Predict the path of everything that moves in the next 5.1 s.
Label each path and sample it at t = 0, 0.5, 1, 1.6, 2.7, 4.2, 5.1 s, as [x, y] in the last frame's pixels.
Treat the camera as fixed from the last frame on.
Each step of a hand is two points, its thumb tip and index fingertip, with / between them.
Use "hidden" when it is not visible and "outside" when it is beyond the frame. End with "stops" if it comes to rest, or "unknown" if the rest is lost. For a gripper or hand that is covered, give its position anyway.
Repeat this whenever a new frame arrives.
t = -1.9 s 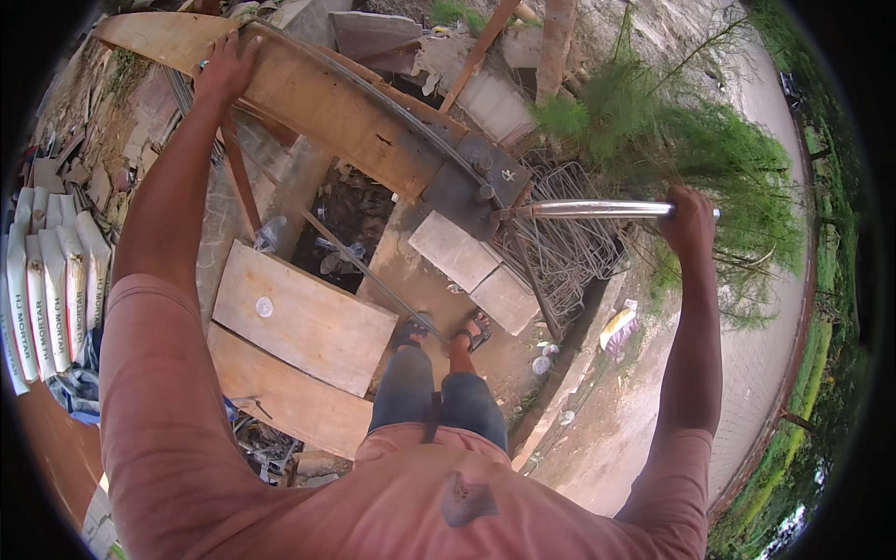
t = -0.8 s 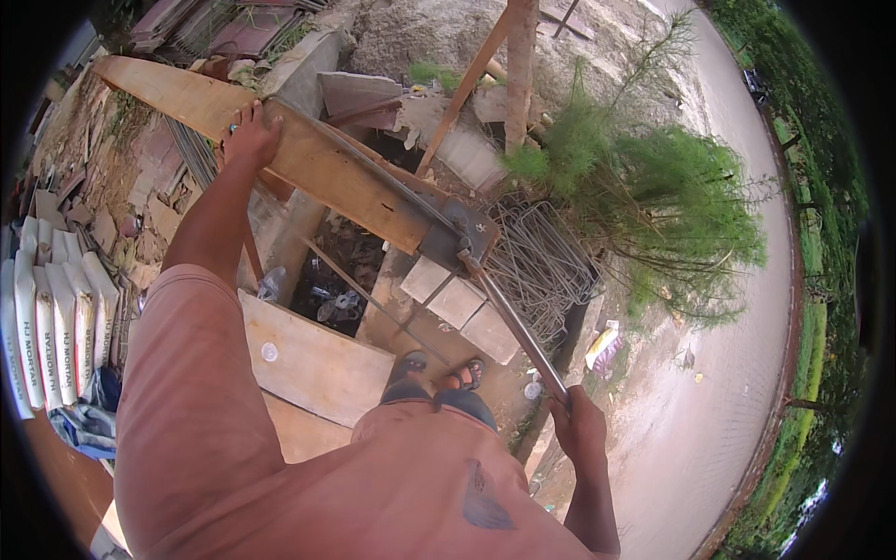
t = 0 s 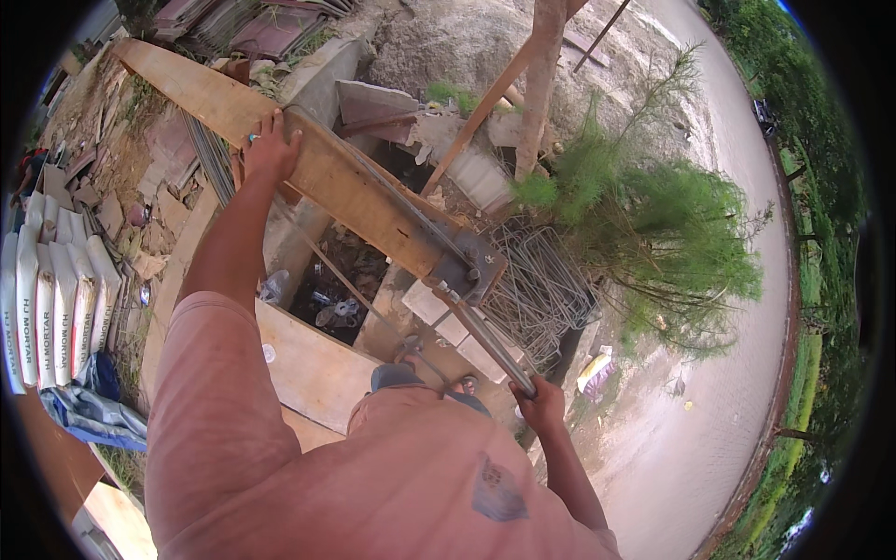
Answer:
metal rebar bending wrench: [486, 337] [523, 354] [524, 338] [396, 328] [629, 160] [580, 338] [558, 267]
bent rebar stirrup: [388, 188] [397, 191] [398, 199] [385, 191] [404, 145] [393, 211] [375, 211]
left hand: [295, 133]/[274, 109] [296, 134]/[275, 110] [295, 136]/[274, 113] [296, 132]/[277, 111] [248, 56]/[258, 62] [274, 115]/[261, 117] [269, 115]/[254, 118]
right hand: [512, 385]/[527, 392] [550, 411]/[564, 421] [563, 375]/[570, 379] [441, 382]/[446, 373] [564, 289]/[566, 299] [595, 342]/[605, 351] [587, 239]/[590, 236]

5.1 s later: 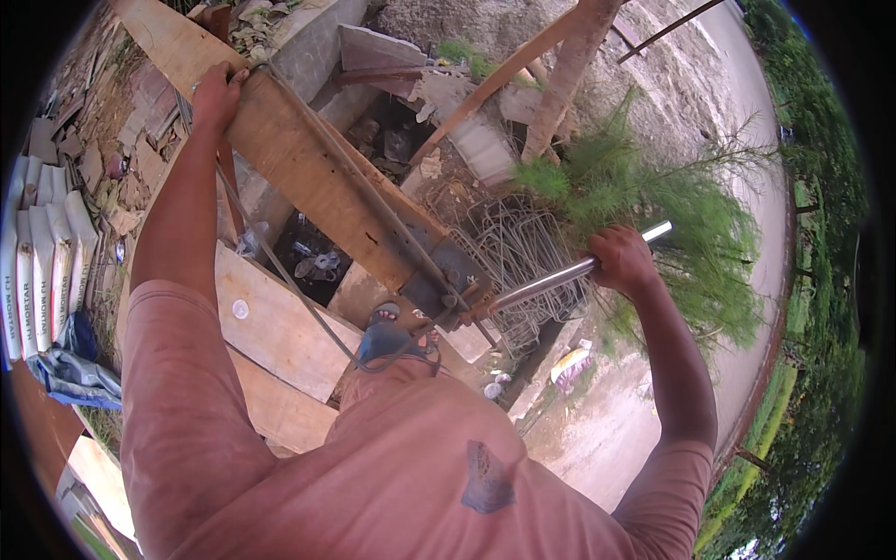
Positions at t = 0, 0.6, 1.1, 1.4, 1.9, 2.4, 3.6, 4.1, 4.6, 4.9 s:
metal rebar bending wrench: [553, 281] [549, 277] [533, 286] [495, 351] [495, 362] [492, 361] [482, 361] [499, 346] [528, 326] [526, 323]
bent rebar stirrup: [357, 182] [355, 180] [357, 167] [364, 156] [356, 158] [362, 156] [360, 144] [364, 173] [328, 237] [318, 344]
left hand: [244, 69]/[228, 71] [242, 68]/[225, 66] [243, 58]/[228, 59] [246, 57]/[232, 59] [249, 62]/[235, 63] [252, 61]/[238, 63] [254, 57]/[243, 59] [311, 275]/[323, 244] [341, 259]/[324, 240] [338, 204]/[306, 227]
right hand: [591, 258]/[595, 255] [619, 240]/[625, 239] [608, 273]/[619, 280] [537, 410]/[541, 415] [529, 429]/[538, 438] [531, 427]/[536, 433] [514, 428]/[518, 433] [528, 407]/[535, 411] [522, 385]/[526, 396] [513, 386]/[517, 391]

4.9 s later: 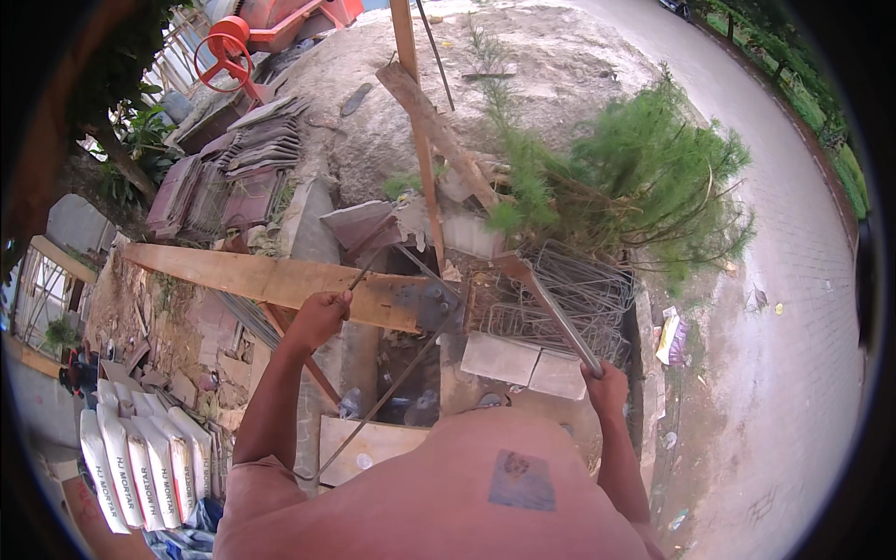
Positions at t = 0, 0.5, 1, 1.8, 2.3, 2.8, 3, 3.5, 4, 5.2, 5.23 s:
metal rebar bending wrench: [556, 314] [561, 321] [562, 329] [546, 345] [547, 359] [529, 368] [539, 373] [560, 305] [564, 322] [521, 250] [521, 249]
bent rebar stirrup: [385, 389] [429, 399] [413, 425] [418, 428] [433, 428] [430, 430] [436, 425] [449, 415] [453, 406] [438, 419] [438, 418]
left hand: [351, 293]/[344, 318] [364, 333]/[365, 358] [364, 331]/[362, 355] [374, 338]/[370, 360] [380, 340]/[377, 363] [378, 341]/[379, 365] [383, 336]/[383, 362] [390, 337]/[394, 359] [390, 340]/[391, 364] [383, 340]/[385, 354] [383, 340]/[385, 354]
right hand: [583, 367]/[594, 371] [590, 375]/[602, 379] [596, 372]/[609, 376] [597, 380]/[616, 379] [591, 388]/[613, 383] [568, 390]/[591, 394] [577, 398]/[598, 399] [601, 336]/[615, 333] [612, 339]/[629, 338] [547, 211]/[545, 206] [546, 211]/[544, 206]

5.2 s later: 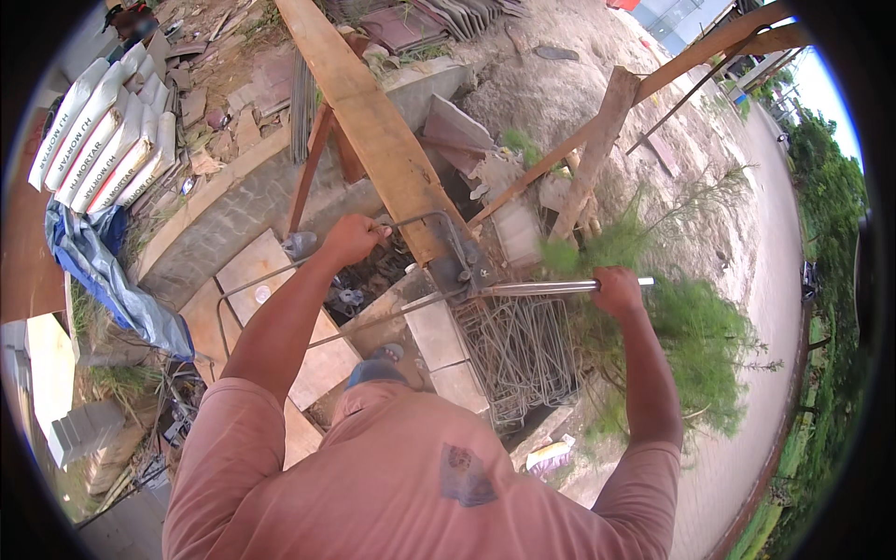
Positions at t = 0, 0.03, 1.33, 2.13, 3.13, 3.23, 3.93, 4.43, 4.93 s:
metal rebar bending wrench: [549, 288] [549, 288] [525, 340] [487, 341] [469, 347] [476, 351] [497, 475] [437, 531] [434, 541]
bent rebar stirrup: [357, 330] [357, 330] [352, 293] [369, 303] [363, 287] [360, 294] [331, 310] [472, 362] [498, 387]
left hand: [387, 232]/[375, 242] [387, 232]/[375, 242] [393, 205]/[383, 211] [474, 407]/[496, 405] [275, 273]/[270, 253] [264, 282]/[262, 272] [283, 537]/[324, 484] [522, 426]/[518, 419] [566, 449]/[560, 428]
right hand: [597, 288]/[599, 284] [596, 288]/[599, 283] [549, 397]/[553, 401] [485, 418]/[491, 422] [451, 417]/[466, 419] [459, 414]/[471, 419] [475, 500]/[477, 502] [417, 540]/[415, 542] [413, 553]/[410, 557]

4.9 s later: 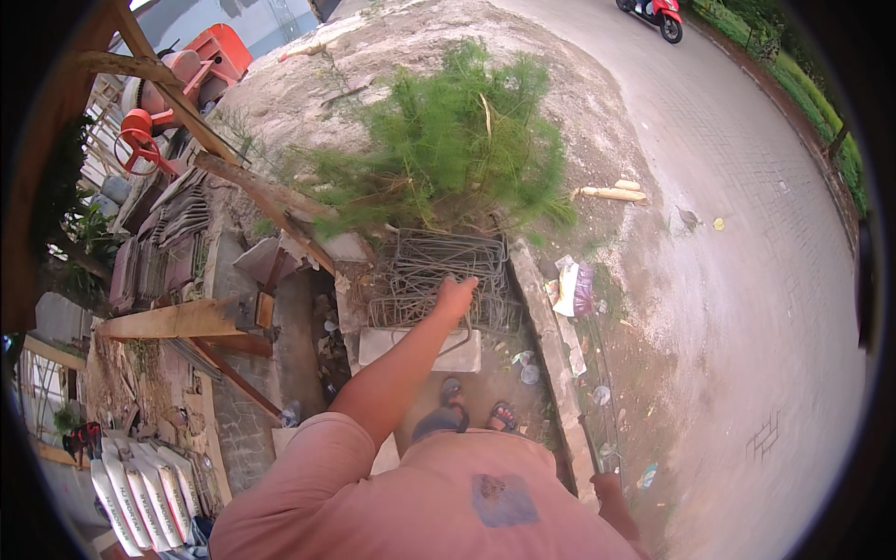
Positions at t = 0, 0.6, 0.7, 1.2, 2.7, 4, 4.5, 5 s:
metal rebar bending wrench: [591, 451] [566, 420] [557, 420] hidden [196, 311] [208, 304] [208, 297] [206, 288]
bent rebar stirrup: [427, 319] [429, 300] [429, 300] hidden hidden hidden hidden hidden
left hand: [473, 280]/[456, 279] [388, 414]/[381, 411] [336, 428]/[332, 432] [410, 496]/[410, 497] [298, 461]/[304, 465] [264, 405]/[269, 410] [242, 389]/[247, 394] [230, 379]/[238, 382]
right hand: [591, 478]/[593, 484] [573, 447]/[579, 449] [572, 442]/[579, 443] [514, 366]/[527, 361] [212, 330]/[202, 309] [223, 328]/[210, 308] [223, 326]/[207, 306] [225, 322]/[209, 298]

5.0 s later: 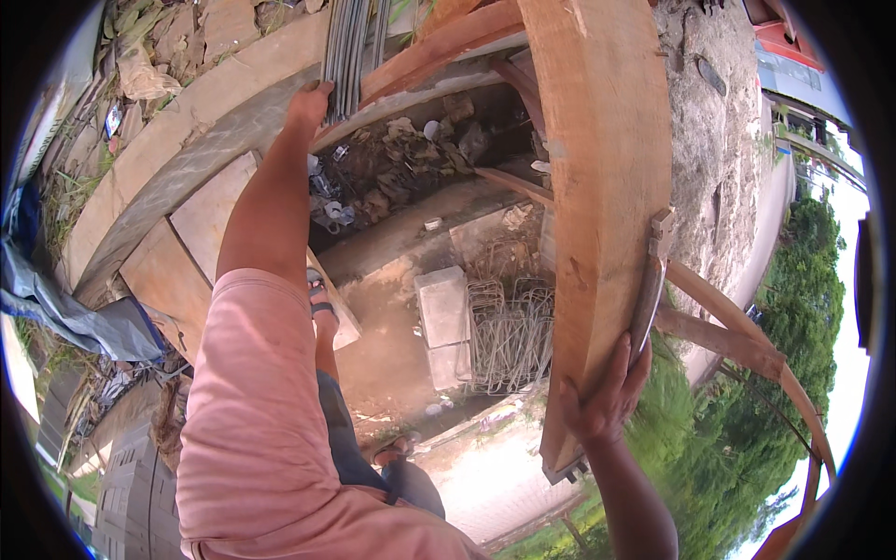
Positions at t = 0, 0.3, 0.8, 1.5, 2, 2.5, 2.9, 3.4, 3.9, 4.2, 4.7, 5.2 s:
metal rebar bending wrench: [650, 297] [646, 295] [645, 300] [649, 304] [648, 297] [635, 290] [629, 269] [628, 232] [624, 274] [595, 440] [568, 454] [570, 434]
straight rebar rod: hidden hidden hidden [341, 51] [321, 53] [296, 94] [256, 62] [161, 141] [381, 207] [569, 327] [578, 384] [603, 392]
left hand: [328, 76]/[324, 82] [366, 71]/[324, 78] [358, 73]/[326, 78] [351, 149]/[336, 155] [323, 146]/[314, 146] [307, 254]/[312, 264] [275, 286]/[285, 295] [266, 436]/[272, 427] [363, 420]/[376, 418] [525, 446]/[524, 448] [555, 437]/[544, 437] [516, 464]/[501, 447]
right hand: [566, 379]/[628, 333] [563, 380]/[627, 337] [564, 384]/[628, 341] [571, 382]/[629, 340] [574, 377]/[630, 333] [570, 358]/[624, 314] [566, 336]/[619, 293] [593, 273]/[625, 251] [602, 307]/[616, 289] [563, 463]/[561, 448] [553, 469]/[556, 461] [548, 452]/[552, 444]

